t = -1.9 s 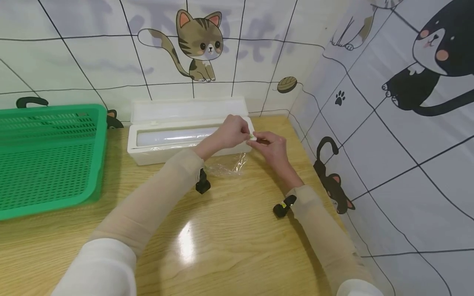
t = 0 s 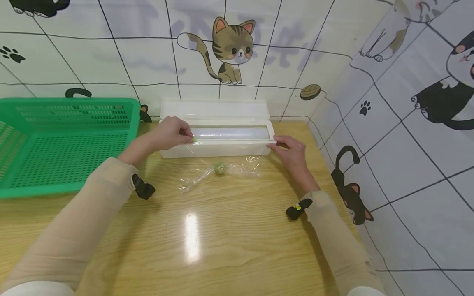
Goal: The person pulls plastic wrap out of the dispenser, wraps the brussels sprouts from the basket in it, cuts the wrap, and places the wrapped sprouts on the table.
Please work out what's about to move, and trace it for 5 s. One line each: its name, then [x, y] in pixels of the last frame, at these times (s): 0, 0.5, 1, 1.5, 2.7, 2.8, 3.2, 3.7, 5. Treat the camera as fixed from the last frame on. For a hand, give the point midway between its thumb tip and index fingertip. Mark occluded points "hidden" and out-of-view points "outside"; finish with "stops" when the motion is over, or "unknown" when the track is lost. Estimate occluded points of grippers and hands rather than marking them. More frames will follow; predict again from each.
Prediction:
green cutter slider: [193, 140] [183, 140] [171, 141] [168, 141] hidden hidden hidden hidden [163, 142]
left hand: [194, 142] [184, 142] [172, 142] [169, 142] [179, 140] [186, 142] [193, 144] [194, 144] [194, 160]
right hand: [274, 142] [275, 142] [275, 142] [274, 142] [272, 142] [270, 141] [260, 143] [260, 143] [266, 155]

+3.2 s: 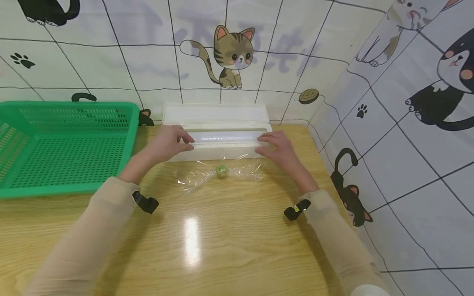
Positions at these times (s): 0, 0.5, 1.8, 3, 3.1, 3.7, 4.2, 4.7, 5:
sheet of clear plastic wrap: [221, 170] [220, 169] [223, 172] stops
left hand: [195, 146] [195, 147] [196, 162] [195, 187] [195, 188] [195, 196] [193, 199] [214, 179] [221, 175]
right hand: [260, 145] [260, 146] [266, 157] [269, 179] [269, 180] [267, 186] [269, 189] [253, 180] [237, 179]

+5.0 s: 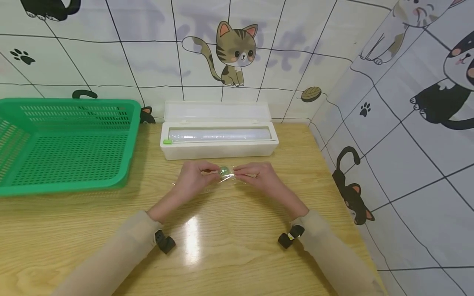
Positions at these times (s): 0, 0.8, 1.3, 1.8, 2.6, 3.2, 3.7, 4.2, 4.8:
brussels sprout: [224, 172] [223, 169] [222, 168] [221, 174] [223, 180] [221, 178] [222, 178] [223, 180] [223, 191]
sheet of clear plastic wrap: [227, 174] [223, 170] [221, 168] [221, 174] [222, 180] [221, 178] [222, 178] [223, 180] [223, 191]
left hand: [223, 174] [223, 172] [223, 169] [221, 178] [221, 182] [219, 181] [220, 181] [221, 184] [219, 191]
right hand: [239, 177] [229, 174] [228, 170] [227, 176] [230, 177] [228, 181] [230, 180] [230, 180] [230, 192]

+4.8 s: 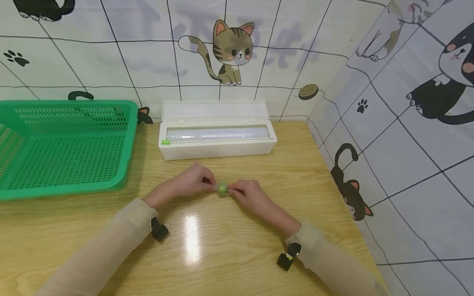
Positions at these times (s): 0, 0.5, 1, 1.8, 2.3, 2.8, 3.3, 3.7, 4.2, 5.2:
brussels sprout: [222, 190] [219, 201] [218, 208] [213, 213] stops
sheet of clear plastic wrap: [222, 190] [219, 201] [217, 206] [213, 210] [211, 205] [211, 201] [211, 202] [215, 202] [216, 200] [217, 207]
left hand: [218, 191] [215, 197] [216, 200] [216, 198] [219, 184] [209, 194] [210, 198] [217, 195] [218, 194] [217, 203]
right hand: [229, 191] [228, 207] [225, 217] [217, 227] [215, 229] [215, 229] [218, 228] [217, 227] [219, 224] [218, 221]

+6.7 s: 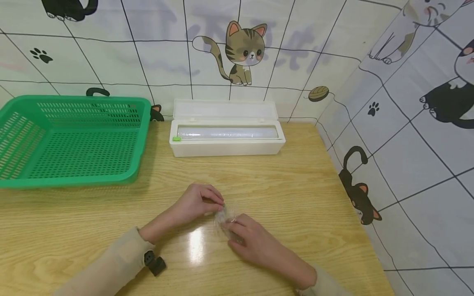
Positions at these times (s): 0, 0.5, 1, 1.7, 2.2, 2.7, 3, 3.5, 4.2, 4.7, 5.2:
brussels sprout: [221, 215] [221, 216] [221, 212] [222, 214] [220, 215] [221, 215] [221, 217] [223, 213] [220, 206] stops
sheet of clear plastic wrap: [224, 220] [224, 222] [227, 222] [222, 219] [221, 217] [222, 217] [221, 217] [223, 213] [222, 204] stops
left hand: [227, 207] [226, 206] [224, 202] [225, 204] [223, 204] [223, 206] [225, 206] [224, 207] [219, 200] stops
right hand: [228, 235] [231, 232] [230, 222] [227, 222] [227, 218] [229, 218] [229, 222] [230, 218] [228, 208] stops

